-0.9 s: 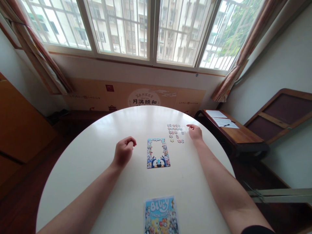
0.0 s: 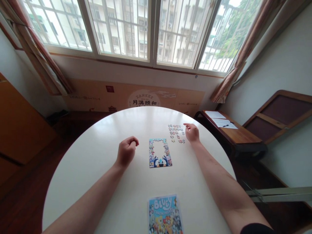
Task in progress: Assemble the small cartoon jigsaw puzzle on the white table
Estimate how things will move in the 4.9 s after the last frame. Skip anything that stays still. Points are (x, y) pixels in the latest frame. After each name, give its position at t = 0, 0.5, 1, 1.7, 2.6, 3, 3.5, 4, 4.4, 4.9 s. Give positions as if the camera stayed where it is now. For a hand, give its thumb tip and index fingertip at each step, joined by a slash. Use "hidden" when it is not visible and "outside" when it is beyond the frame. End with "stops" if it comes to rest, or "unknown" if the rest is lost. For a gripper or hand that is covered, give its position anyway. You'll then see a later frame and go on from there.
small jigsaw piece: (172, 136) (172, 136) (172, 136) (172, 136) (172, 136) (172, 137) (174, 137) (165, 130) (167, 148) (178, 150)
left hand: (134, 145)/(138, 147) (134, 145)/(137, 147) (134, 145)/(137, 147) (134, 145)/(137, 147) (134, 145)/(137, 147) (134, 145)/(138, 147) (136, 146)/(140, 147) (137, 146)/(142, 148) (142, 149)/(147, 153) (141, 150)/(147, 153)
right hand: (187, 128)/(183, 125) (191, 129)/(188, 125) (190, 129)/(187, 125) (190, 129)/(186, 125) (181, 127)/(177, 127) (173, 137)/(174, 139) (173, 138)/(176, 137) (164, 134)/(166, 131) (168, 149)/(164, 146) (179, 148)/(178, 149)

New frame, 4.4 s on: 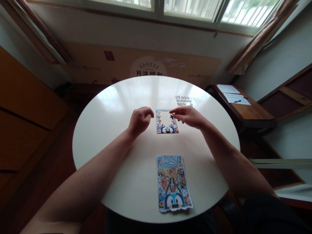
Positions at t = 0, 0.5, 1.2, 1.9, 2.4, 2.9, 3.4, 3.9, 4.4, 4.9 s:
small jigsaw piece: (172, 116) (183, 118) (193, 106) (180, 107) stops
small jigsaw piece: (189, 104) (189, 104) (189, 104) (189, 104) (189, 104) (189, 104) (190, 104) (189, 98) (166, 124) (165, 125)
left hand: (147, 116)/(152, 119) (147, 117)/(152, 120) (145, 115)/(150, 118) (143, 114)/(148, 117) (143, 114)/(148, 117) (142, 114)/(147, 117) (144, 115)/(149, 117) (147, 116)/(153, 119) (161, 124)/(161, 116) (160, 127)/(161, 118)
right hand: (173, 117)/(170, 115) (185, 117)/(183, 118) (194, 106)/(194, 105) (182, 105)/(180, 105) (200, 97)/(196, 95) (198, 101)/(192, 100) (191, 106)/(191, 105) (189, 98)/(188, 96) (169, 123)/(166, 123) (169, 123)/(166, 122)

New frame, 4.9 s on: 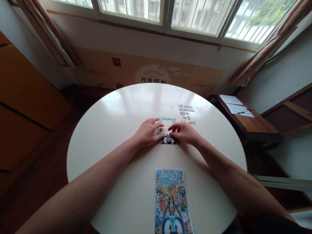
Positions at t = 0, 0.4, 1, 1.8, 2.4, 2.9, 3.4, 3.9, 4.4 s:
small jigsaw piece: (184, 117) (184, 117) (184, 117) (184, 117) (184, 117) (185, 117) (190, 119) (169, 131) (166, 133)
left hand: (162, 136)/(163, 127) (163, 134)/(166, 135) (162, 135)/(167, 138) (163, 139)/(167, 141) (160, 138)/(166, 142) (159, 131)/(166, 131) (159, 130)/(164, 131) (162, 136)/(163, 132) (162, 136)/(162, 133)
right hand: (171, 133)/(168, 132) (174, 134)/(172, 134) (173, 137)/(169, 139) (175, 135)/(171, 138) (187, 118)/(183, 115) (186, 119)/(185, 118) (189, 121)/(191, 122) (169, 131)/(167, 131) (168, 132)/(166, 131)

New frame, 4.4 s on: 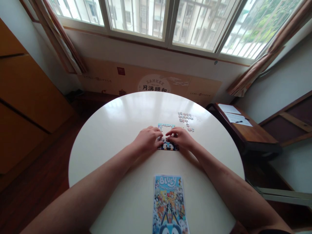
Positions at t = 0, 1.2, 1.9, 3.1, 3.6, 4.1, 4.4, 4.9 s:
left hand: (162, 142)/(162, 139) (167, 142)/(169, 141) (165, 142)/(166, 141) (151, 122)/(153, 124) (152, 122)/(151, 126) (148, 125)/(147, 125) stops
right hand: (168, 138)/(166, 137) (197, 123)/(194, 120) (201, 121)/(197, 118) (189, 121)/(187, 121) (194, 126)/(193, 125) (194, 124)/(192, 123) (188, 125)/(188, 125) (186, 127)/(187, 126)

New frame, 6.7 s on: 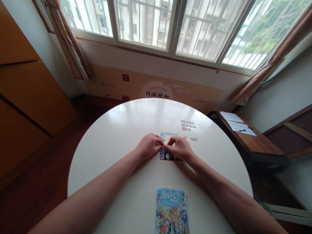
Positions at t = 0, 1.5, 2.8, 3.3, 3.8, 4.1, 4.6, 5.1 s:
left hand: (161, 146)/(164, 148) (160, 149)/(167, 151) (160, 150)/(165, 151) (151, 138)/(156, 140) (148, 134)/(152, 136) (148, 134)/(152, 136) (147, 134)/(152, 136) (154, 138)/(159, 140)
right hand: (166, 146)/(169, 148) (173, 150)/(168, 152) (172, 149)/(169, 151) (171, 147)/(169, 151) (187, 122)/(183, 120) (184, 119)/(185, 119) (185, 123)/(184, 121) (184, 121)/(183, 120)

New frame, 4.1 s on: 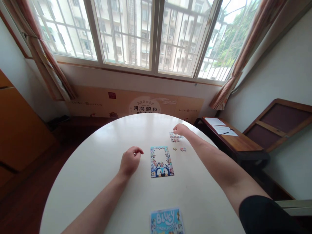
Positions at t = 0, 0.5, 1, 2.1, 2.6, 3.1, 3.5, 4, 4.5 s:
small jigsaw piece: (173, 133) (173, 133) (171, 132) (166, 164) stops
left hand: (138, 154)/(142, 155) (137, 154)/(142, 155) (144, 156)/(150, 158) (157, 166)/(161, 160) (161, 171)/(166, 164) (158, 158)/(161, 152) (134, 144)/(138, 143) (132, 148)/(135, 142) (130, 148)/(133, 142)
right hand: (173, 132)/(174, 131) (174, 135)/(173, 133) (172, 134)/(171, 133) (169, 154)/(170, 156) (190, 136)/(189, 137) (193, 136)/(193, 138) (197, 138)/(201, 143) (201, 141)/(202, 142) (198, 143)/(196, 144)

